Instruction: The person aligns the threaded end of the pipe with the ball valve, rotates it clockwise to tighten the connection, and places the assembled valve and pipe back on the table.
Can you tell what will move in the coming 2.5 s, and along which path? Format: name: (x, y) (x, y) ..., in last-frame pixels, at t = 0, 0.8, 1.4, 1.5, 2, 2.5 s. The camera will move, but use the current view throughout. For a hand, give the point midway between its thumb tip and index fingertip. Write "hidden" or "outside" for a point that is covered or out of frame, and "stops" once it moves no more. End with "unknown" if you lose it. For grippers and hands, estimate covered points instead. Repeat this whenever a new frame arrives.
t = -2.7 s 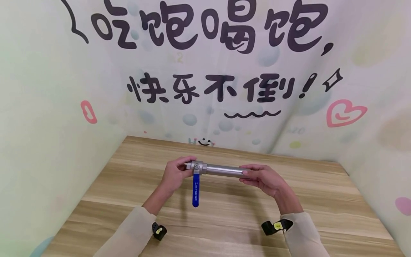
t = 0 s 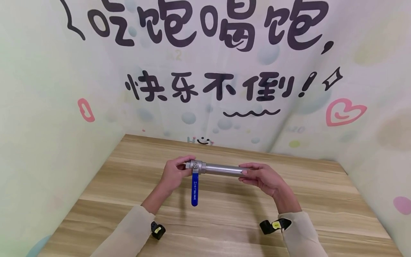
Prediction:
threaded steel pipe: (227, 171) (228, 171) (229, 171) (229, 171) (228, 175) (224, 178)
right hand: (239, 169) (241, 170) (240, 171) (240, 171) (237, 176) (233, 181)

